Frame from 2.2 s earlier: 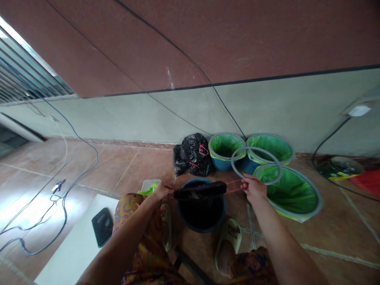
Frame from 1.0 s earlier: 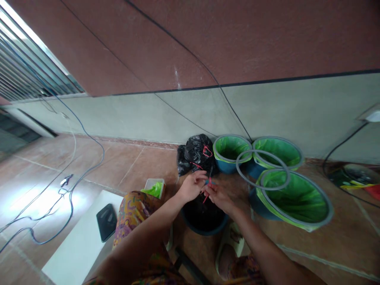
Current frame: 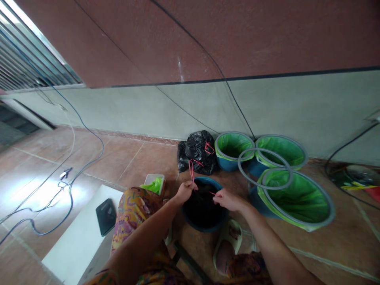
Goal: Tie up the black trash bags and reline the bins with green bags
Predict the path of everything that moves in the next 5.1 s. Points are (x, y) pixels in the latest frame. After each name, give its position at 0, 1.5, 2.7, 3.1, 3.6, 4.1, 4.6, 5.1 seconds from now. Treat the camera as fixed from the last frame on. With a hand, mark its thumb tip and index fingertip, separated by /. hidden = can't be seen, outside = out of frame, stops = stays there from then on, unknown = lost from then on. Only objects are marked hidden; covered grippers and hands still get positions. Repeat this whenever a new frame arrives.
left hand: (195, 185)/(197, 190) (215, 196)/(212, 203) (204, 194)/(206, 197) (206, 192)/(207, 196) (200, 192)/(201, 193) (198, 195)/(196, 200) (202, 180)/(203, 190) (211, 196)/(210, 202)
right hand: (213, 201)/(217, 204) (210, 181)/(209, 186) (208, 188)/(203, 191) (205, 195)/(202, 195) (216, 188)/(214, 192) (216, 185)/(213, 188) (216, 194)/(217, 200) (217, 177)/(211, 181)

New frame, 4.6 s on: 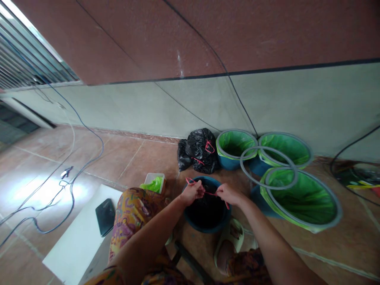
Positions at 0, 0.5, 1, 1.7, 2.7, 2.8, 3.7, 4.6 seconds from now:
black trash bag with red drawstring: (207, 208) (207, 210) (207, 210) (207, 211) (207, 209) (207, 209) (206, 210) (177, 146)
left hand: (203, 180)/(204, 190) (212, 197)/(211, 202) (208, 186)/(208, 192) (203, 193)/(209, 192) (200, 197)/(202, 199) (200, 198)/(203, 193) (207, 198)/(211, 197) (170, 155)/(164, 141)
right hand: (218, 195)/(219, 201) (218, 177)/(212, 181) (215, 178)/(209, 189) (211, 187)/(208, 186) (219, 194)/(217, 196) (218, 194)/(214, 190) (209, 200)/(203, 194) (171, 130)/(170, 128)

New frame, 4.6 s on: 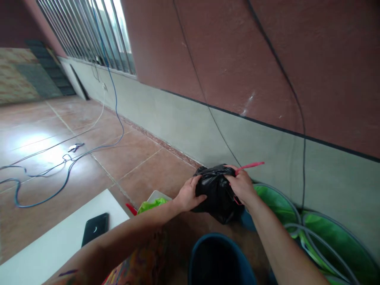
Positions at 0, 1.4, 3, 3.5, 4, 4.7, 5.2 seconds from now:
black trash bag with red drawstring: (215, 188) (191, 175) (187, 174) stops
green bin liner bag: (152, 206) (152, 206) (152, 206) (152, 206) (158, 208) (236, 246) (251, 280)
left hand: (204, 198)/(202, 176) (188, 179)/(188, 173) (198, 208)/(199, 207) (151, 207)/(147, 200) (154, 203)/(152, 204) (225, 223)/(220, 226) (224, 261)/(223, 263)
right hand: (222, 172)/(218, 168) (203, 176)/(202, 173) outside/(244, 280) (197, 234)/(195, 233) (197, 237)/(196, 238) (274, 256)/(258, 236) (284, 271)/(282, 264)

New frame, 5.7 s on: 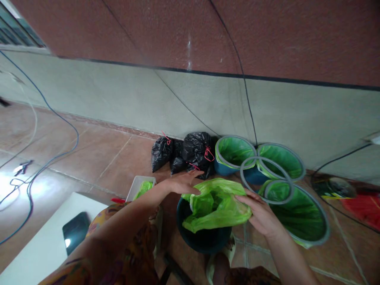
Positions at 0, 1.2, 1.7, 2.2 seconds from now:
green bin liner bag: (216, 204) (229, 199) (233, 187) (216, 179)
left hand: (200, 197)/(204, 175) (179, 179)/(181, 176) (181, 156)/(185, 154) (176, 174)/(180, 172)
right hand: (234, 196)/(232, 189) (285, 203)/(281, 195) (305, 194)/(312, 185) (267, 209)/(260, 197)

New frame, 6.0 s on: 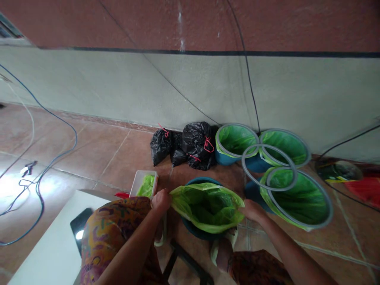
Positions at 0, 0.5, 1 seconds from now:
left hand: (170, 195)/(170, 195) (198, 192)/(200, 191) unknown
right hand: (239, 207)/(241, 207) (216, 189)/(214, 187) (230, 191)/(230, 192)

